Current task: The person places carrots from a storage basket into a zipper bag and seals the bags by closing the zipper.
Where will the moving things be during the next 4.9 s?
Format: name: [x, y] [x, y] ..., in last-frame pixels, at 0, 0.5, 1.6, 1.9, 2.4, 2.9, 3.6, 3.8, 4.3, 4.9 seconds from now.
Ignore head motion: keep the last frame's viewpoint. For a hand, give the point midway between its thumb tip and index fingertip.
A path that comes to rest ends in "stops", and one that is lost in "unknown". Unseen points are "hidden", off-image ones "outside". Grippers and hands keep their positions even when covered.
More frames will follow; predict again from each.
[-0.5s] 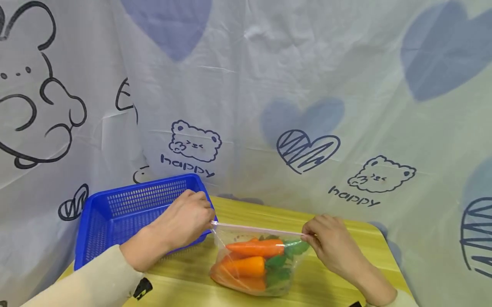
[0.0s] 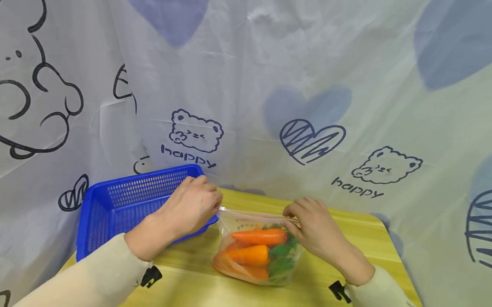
right hand: [280, 218] [251, 212] [222, 211] [231, 211] [232, 212] [243, 213] [262, 215] [266, 215] [278, 215] [281, 212]

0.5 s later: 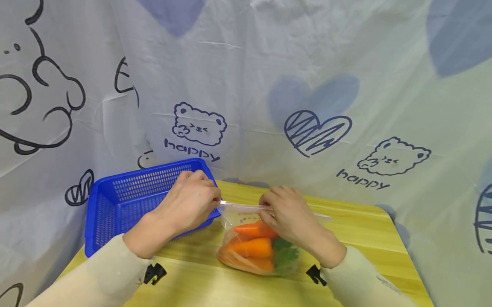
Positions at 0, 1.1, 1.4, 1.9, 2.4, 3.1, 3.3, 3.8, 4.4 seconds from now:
right hand: [256, 206] [227, 205] [236, 205] [237, 206] [247, 207] [266, 209] [271, 209] [283, 209] [286, 206]

